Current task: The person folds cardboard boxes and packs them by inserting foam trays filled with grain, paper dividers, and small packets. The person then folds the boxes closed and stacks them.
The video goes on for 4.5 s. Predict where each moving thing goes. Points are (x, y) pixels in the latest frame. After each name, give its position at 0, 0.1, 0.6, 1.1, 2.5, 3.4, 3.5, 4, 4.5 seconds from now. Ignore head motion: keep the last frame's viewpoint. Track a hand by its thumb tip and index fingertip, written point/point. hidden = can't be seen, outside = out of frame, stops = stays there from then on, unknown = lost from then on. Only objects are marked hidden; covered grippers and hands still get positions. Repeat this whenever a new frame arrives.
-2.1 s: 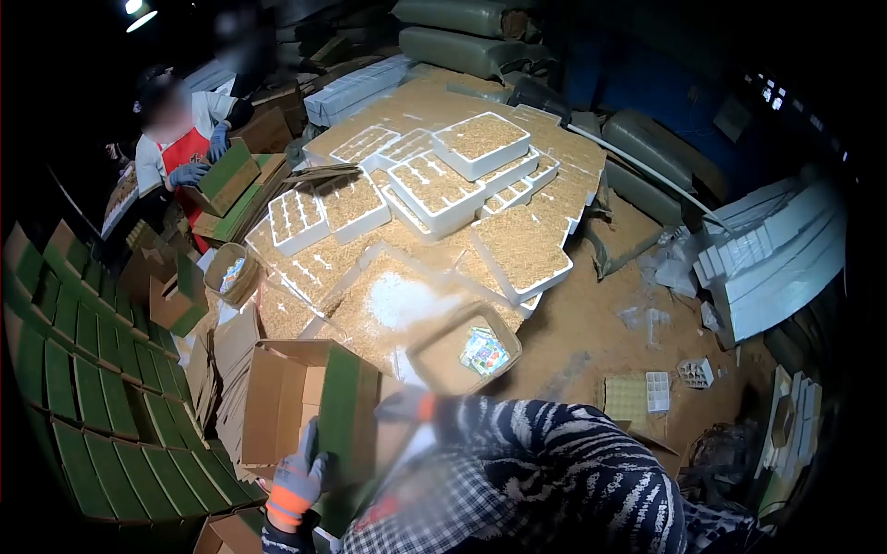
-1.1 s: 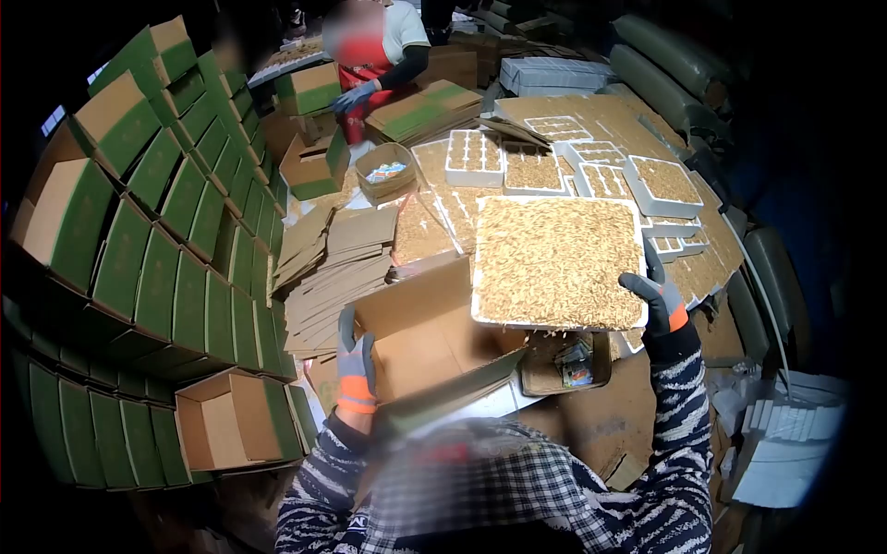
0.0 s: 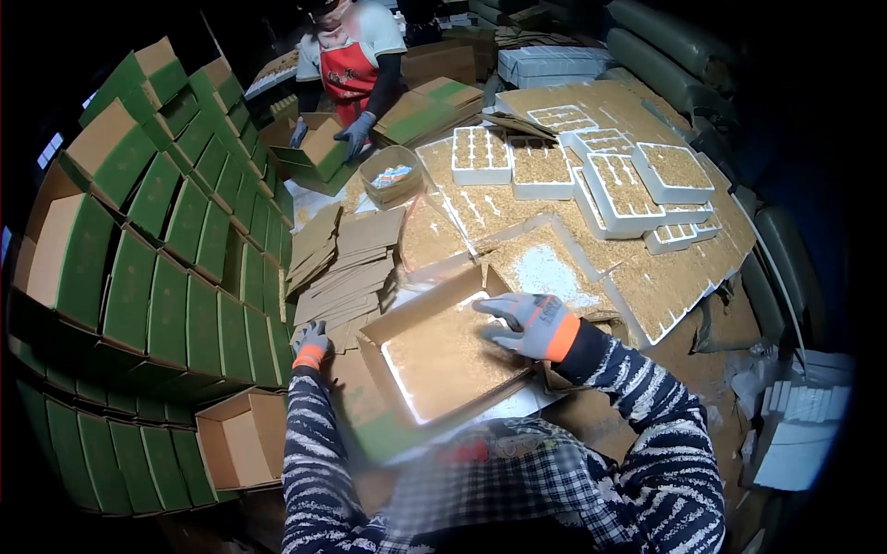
green and brown cardboard box: (446, 349) (446, 349) (446, 349) (446, 349) (439, 372) (230, 435) stops
green and brown cardboard box: (363, 409) (363, 409) (363, 409) (363, 409) (363, 409) (363, 409) (363, 409) (419, 393) (432, 372)
brown paper divider sheet: (337, 316) (337, 316) (347, 303) (332, 277) (434, 375) (219, 450) stops
small colorful packet: hidden hidden (596, 351) (593, 328) hidden hidden hidden hidden hidden
left hand: (324, 339)/(322, 324) (325, 324)/(320, 314) (372, 311)/(364, 295) (319, 294)/(320, 279) (389, 400)/(380, 389) (266, 501)/(257, 499) (319, 499)/(314, 495) (380, 392)/(360, 375) (365, 369)/(372, 345)
right hand: (495, 334)/(487, 302) (550, 304)/(546, 272) (603, 353)/(613, 338) (585, 335)/(591, 329) (478, 356)/(482, 306) (301, 437)/(295, 403) (347, 409)/(334, 373) (447, 428)/(426, 398) (468, 394)/(463, 372)

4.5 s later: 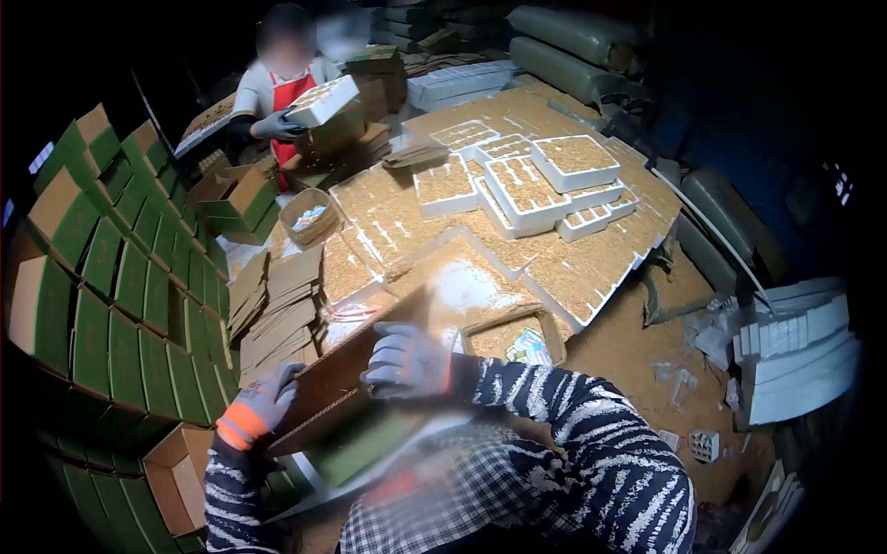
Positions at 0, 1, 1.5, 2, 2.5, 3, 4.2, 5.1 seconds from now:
green and brown cardboard box: (346, 381) (349, 325) (382, 366) (369, 370) (369, 412) (368, 371) (368, 371) (363, 365)
white foam tray of grain: (571, 281) (571, 281) (571, 281) (564, 268) (369, 318) (357, 375) (376, 356) hidden
brown paper divider sheet: hidden hidden hidden hidden (263, 358) (263, 358) (307, 318) (356, 372)
left hand: (290, 387)/(293, 366) (263, 386)/(251, 368) (380, 413)/(391, 391) (301, 371)/(278, 354) (302, 369)/(290, 358) (282, 357)/(258, 343) (282, 372)/(282, 359) (328, 419)/(306, 405)
right hand: (378, 394)/(367, 374) (379, 343)/(366, 307) (551, 298)/(580, 284) (593, 289)/(612, 275) (423, 294)/(417, 239) (406, 354)/(410, 337) (466, 326)/(467, 314) (407, 322)/(401, 296)

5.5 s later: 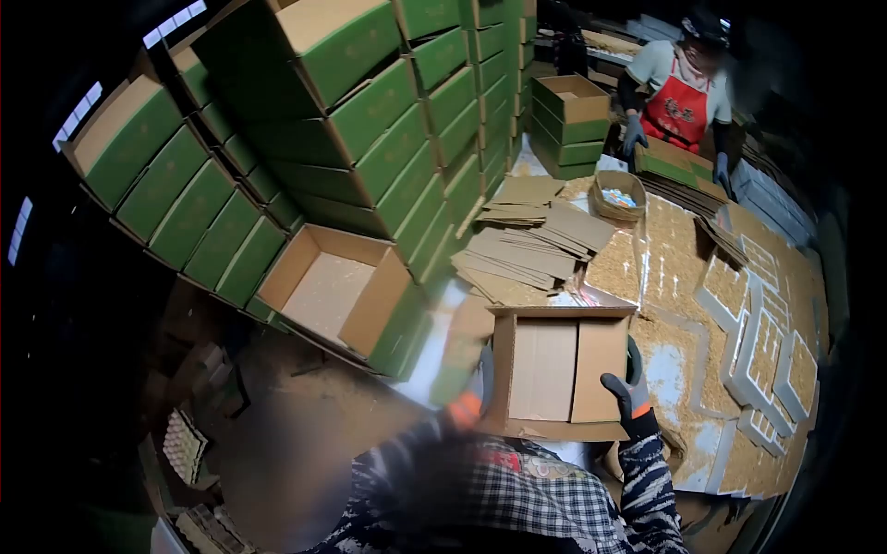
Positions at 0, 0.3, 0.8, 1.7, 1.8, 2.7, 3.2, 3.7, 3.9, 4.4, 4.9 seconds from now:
green and brown cardboard box: (561, 371) (489, 330) (320, 278) (334, 265) stops
green and brown cardboard box: (464, 346) (464, 346) (464, 346) (565, 368) (570, 361) (583, 358) (569, 340) (598, 369) (577, 357) (567, 395) (587, 358)
white foam tray of grain: (759, 357) (759, 357) (759, 357) (759, 357) (759, 357) (759, 357) (759, 357) (758, 358) (747, 368) (648, 356) (575, 364)
brown paper divider sheet: (543, 368) (457, 324) (300, 269) stops
left hand: (489, 352)/(491, 336) (274, 330)/(258, 308) (278, 321)/(271, 311) (541, 344)/(540, 319) (540, 346)/(541, 321) (545, 306)/(554, 296) (554, 371)/(574, 342) (571, 364)/(585, 345) (539, 324)/(533, 295) (563, 344)/(563, 314) (525, 282)/(517, 250)
right hand: (606, 377)/(624, 337) (563, 359)/(581, 304) (380, 328)/(405, 293) (613, 355)/(636, 322) (610, 366)/(631, 337) (591, 405)/(584, 370) (582, 402)/(576, 394) (744, 375)/(752, 398) (739, 405)/(755, 405) (685, 383)/(710, 318) (622, 380)/(626, 369)

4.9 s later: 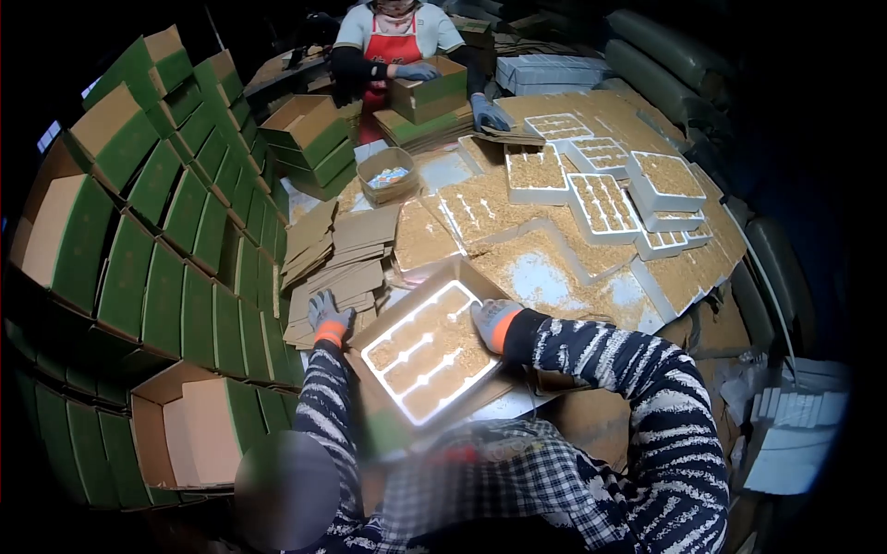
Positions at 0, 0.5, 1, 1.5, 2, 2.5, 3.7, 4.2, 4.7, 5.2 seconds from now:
green and brown cardboard box: (430, 346) (430, 346) (430, 346) (430, 346) (428, 346) (351, 379) (166, 419) stops
green and brown cardboard box: (377, 422) (377, 422) (377, 422) (377, 422) (377, 422) hidden (412, 384) (418, 337) (442, 326) (417, 286)
brown paper divider sheet: (326, 319) (340, 298) (347, 289) (432, 347) (423, 359) (300, 412) (143, 446) (143, 446) hidden hidden
left hand: (352, 312)/(326, 290) (344, 309)/(346, 295) (310, 324)/(308, 304) (463, 392)/(460, 376) (390, 393)/(375, 381) (267, 482)/(229, 454) (377, 386)/(352, 367) (345, 342)/(338, 335) (406, 355)/(416, 334) (350, 348)/(340, 315)
right hand: (484, 330)/(481, 317) (580, 318)/(584, 306) (572, 338)/(575, 331) (495, 284)/(493, 271) (459, 314)/(444, 290) (414, 350)/(389, 297) (442, 402)/(425, 371) (477, 343)/(479, 330) (470, 389)/(438, 337) (471, 321)/(468, 291)

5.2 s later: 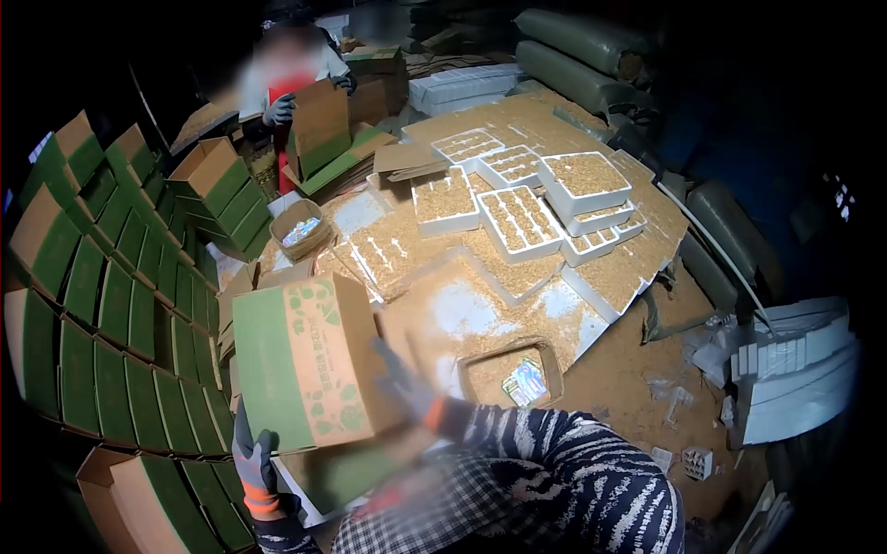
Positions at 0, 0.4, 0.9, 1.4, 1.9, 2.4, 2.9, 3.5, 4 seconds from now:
green and brown cardboard box: (308, 363) (366, 395) (360, 392) (354, 415) (334, 412) (347, 397) stops
white foam tray of grain: (520, 222) (520, 222) (525, 226) (400, 320) (341, 404) (357, 408) stops
brown paper divider sheet: hidden hidden hidden hidden hidden (265, 356) (265, 356) (261, 374) (214, 357)
left hand: (263, 427)/(252, 395) (356, 466)/(363, 443) (299, 414)/(279, 393) (304, 411)/(284, 392) (290, 449)/(255, 413) (290, 423)/(264, 408) (258, 416)/(252, 406) (288, 383)/(271, 363) (210, 399)/(202, 387)
right hand: (376, 382)/(371, 350) (501, 269)/(509, 267) (531, 245)/(550, 252) (469, 310)/(464, 280) (388, 384)/(384, 376) (408, 288)/(415, 263) (397, 316)/(392, 307) (390, 346)/(369, 329) (520, 396)/(526, 388)

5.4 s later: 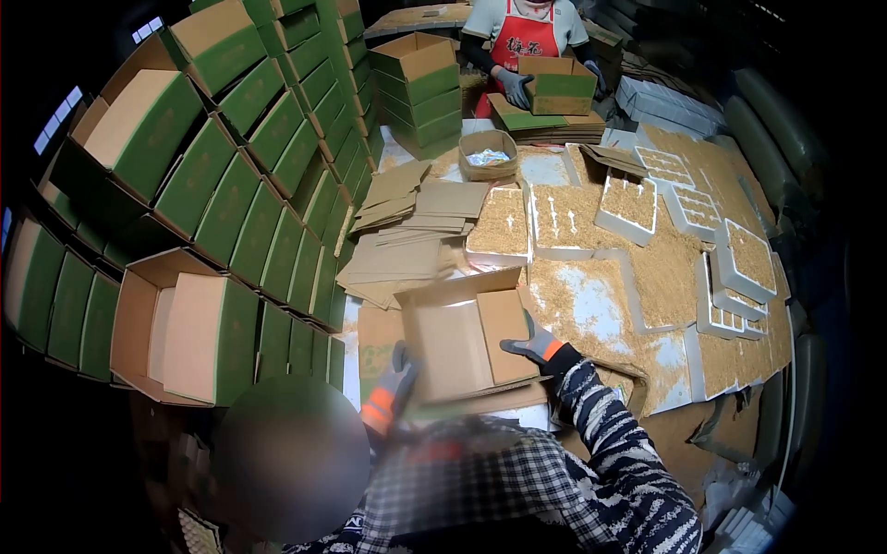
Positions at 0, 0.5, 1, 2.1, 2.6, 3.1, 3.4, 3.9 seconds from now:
green and brown cardboard box: (468, 339) (401, 302) (135, 305) (155, 302) (155, 302) (155, 302) (155, 302) hidden
green and brown cardboard box: (380, 349) (380, 349) (380, 349) (472, 361) (516, 334) (509, 327) (508, 295) (528, 337)
brown paper divider sheet: (450, 349) (362, 326) (109, 332) (92, 304) hidden hidden hidden hidden
left hand: (416, 360)/(403, 343) (242, 442)/(242, 372) (149, 373)/(152, 355) (416, 330)/(406, 308) (418, 276)/(425, 267) (378, 298)/(380, 280) (418, 319)/(421, 288) (451, 341)/(461, 327)
right hand: (508, 342)/(518, 308) (477, 322)/(467, 275) (158, 338)/(206, 260) (487, 330)/(491, 295) (480, 376)/(475, 353) (493, 355)/(475, 312) (503, 337)/(520, 318) (651, 314)/(652, 332)

